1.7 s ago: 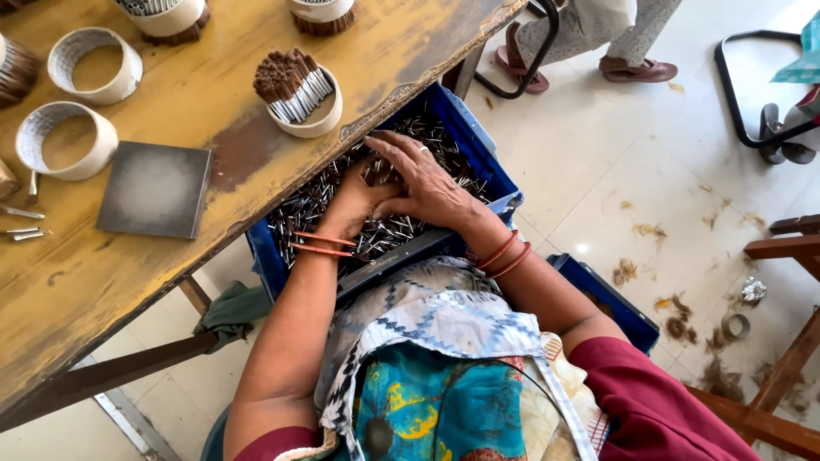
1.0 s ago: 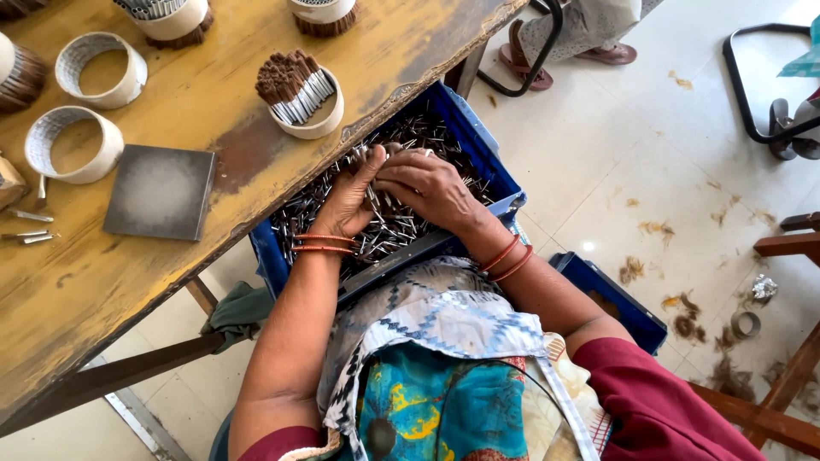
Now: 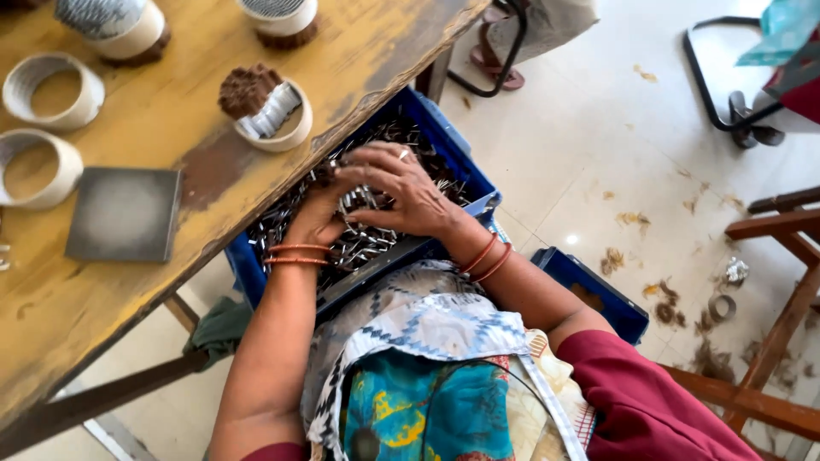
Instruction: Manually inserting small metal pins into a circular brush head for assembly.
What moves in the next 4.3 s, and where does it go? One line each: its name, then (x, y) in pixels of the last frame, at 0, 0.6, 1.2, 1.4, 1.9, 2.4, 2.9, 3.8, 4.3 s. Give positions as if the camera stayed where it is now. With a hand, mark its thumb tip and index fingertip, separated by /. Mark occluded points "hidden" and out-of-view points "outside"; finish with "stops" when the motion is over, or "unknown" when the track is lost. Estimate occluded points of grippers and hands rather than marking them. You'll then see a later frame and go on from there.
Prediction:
bunch of brown-bristled metal brush tips: (343, 184) (351, 181) (378, 181) (358, 181) (341, 177) (339, 176) (353, 178) (341, 174) (337, 172)
left hand: (355, 176)/(354, 161) (378, 190)/(367, 176) (398, 199)/(375, 141) (379, 183)/(372, 158) (343, 161)/(352, 161) (357, 166)/(364, 161) (376, 189)/(361, 166) (352, 168)/(352, 158) (363, 179)/(361, 166)
right hand: (351, 217)/(339, 180) (362, 189)/(351, 178) (376, 167)/(371, 163) (384, 151)/(379, 144) (369, 212)/(338, 208) (360, 208)/(356, 190) (363, 181)/(357, 166) (364, 191)/(357, 174) (364, 195)/(353, 167)

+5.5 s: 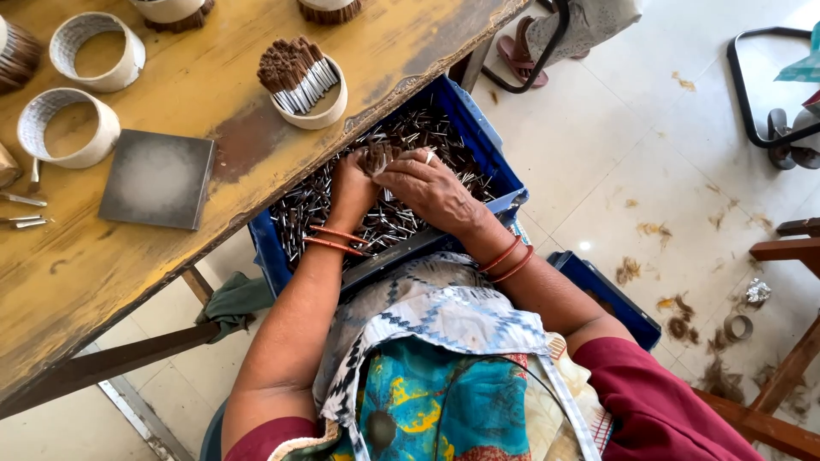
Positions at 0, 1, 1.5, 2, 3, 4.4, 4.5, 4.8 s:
left hand: (391, 170)/(392, 159) (401, 175)/(393, 156) (395, 171)/(391, 158) (376, 149)/(373, 142) (400, 179)/(401, 156) (386, 156)/(387, 145) (386, 157)/(386, 144) (407, 188)/(408, 161)
right hand: (391, 192)/(378, 177) (389, 179)/(386, 143) (390, 184)/(387, 170) (404, 189)/(381, 174) (382, 210)/(371, 161) (400, 170)/(399, 155) (388, 187)/(388, 161) (381, 214)/(365, 153)

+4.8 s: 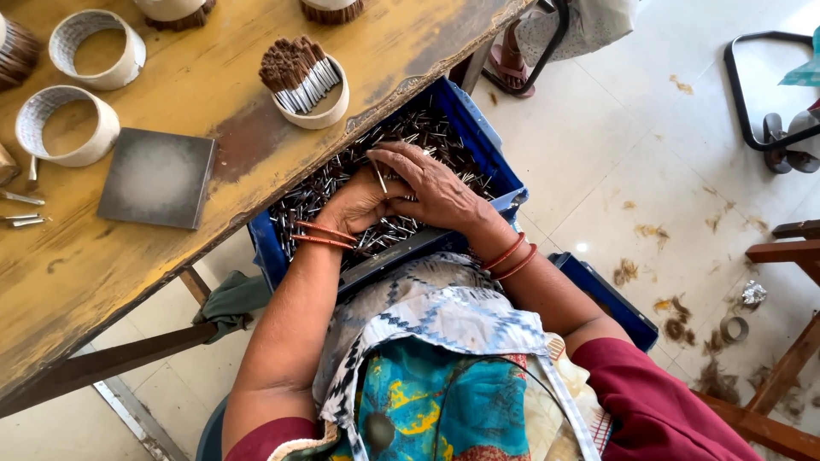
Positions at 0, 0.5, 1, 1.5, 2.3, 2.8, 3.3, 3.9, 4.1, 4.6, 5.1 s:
bunch of brown-bristled metal brush tips: (382, 172) (381, 176) (405, 167) (396, 157) (396, 163) (384, 165) (382, 160) (378, 161) (380, 153) (379, 165) (381, 157)
left hand: (410, 186)/(412, 160) (409, 185)/(408, 163) (422, 181)/(406, 131) (418, 172)/(406, 135) (418, 179)/(405, 130) (407, 175)/(397, 153) (405, 179)/(394, 153) (400, 167)/(396, 158) (391, 151)/(393, 141) (405, 179)/(401, 159) (399, 170)/(392, 149)
right hand: (383, 212)/(370, 150) (380, 212)/(364, 157) (407, 156)/(404, 144) (425, 140)/(423, 135) (412, 146)/(412, 141) (395, 177)/(390, 154) (397, 182)/(387, 168) (401, 183)/(391, 171) (409, 165)/(406, 153) (384, 207)/(372, 156) (394, 186)/(391, 173)

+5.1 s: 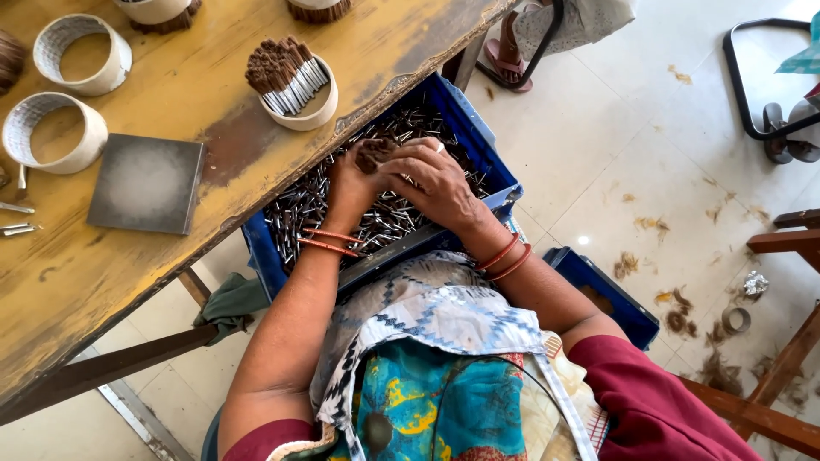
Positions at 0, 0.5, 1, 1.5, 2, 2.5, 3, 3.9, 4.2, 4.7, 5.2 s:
bunch of brown-bristled metal brush tips: (374, 156) (381, 165) (369, 157) (375, 162) (376, 153) (376, 169) (393, 164) (390, 168) (369, 151) (378, 169) (395, 170)
left hand: (393, 169)/(385, 149) (400, 177)/(400, 153) (375, 148)/(385, 143) (369, 142)/(380, 142) (393, 158)/(397, 138) (399, 181)/(396, 155) (413, 179)/(394, 127) (413, 181)/(388, 121) (391, 154)/(387, 135) (403, 186)/(403, 159) (413, 180)/(394, 126)
right hand: (387, 185)/(384, 172) (377, 204)/(365, 143) (377, 198)/(371, 186) (379, 189)/(368, 175) (404, 147)/(408, 140) (379, 204)/(361, 155) (398, 153)/(397, 145) (399, 153)/(398, 148) (408, 151)/(410, 145) (380, 210)/(362, 151) (395, 153)/(396, 143)

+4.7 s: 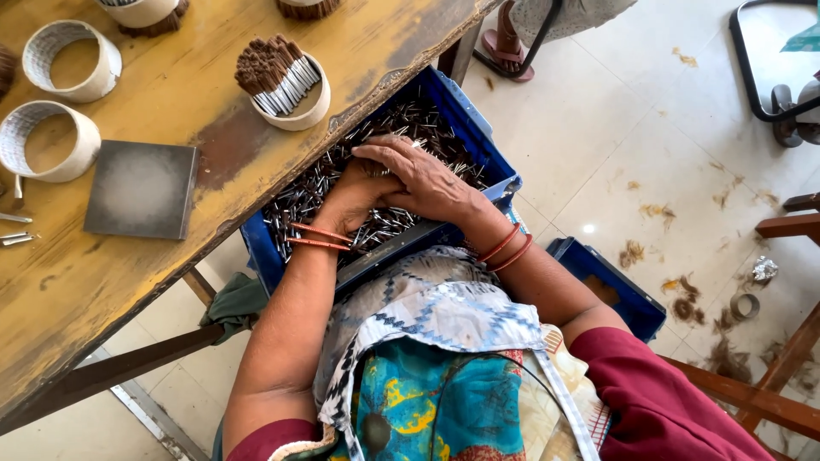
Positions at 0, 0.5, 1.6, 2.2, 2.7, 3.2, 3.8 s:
bunch of brown-bristled metal brush tips: (375, 164) (393, 165) (381, 162) (368, 149) (385, 176) (424, 195) (266, 87)
left hand: (403, 180)/(402, 152) (412, 174)/(389, 120) (403, 167)/(381, 127) (388, 152)/(381, 134) (414, 190)/(415, 165) (440, 208)/(406, 133) (327, 148)/(204, 60)
right hand: (379, 206)/(357, 147) (392, 147)/(392, 137) (388, 156)/(390, 136) (407, 143)/(409, 131) (393, 211)/(368, 155) (403, 226)/(409, 176) (283, 118)/(283, 104)

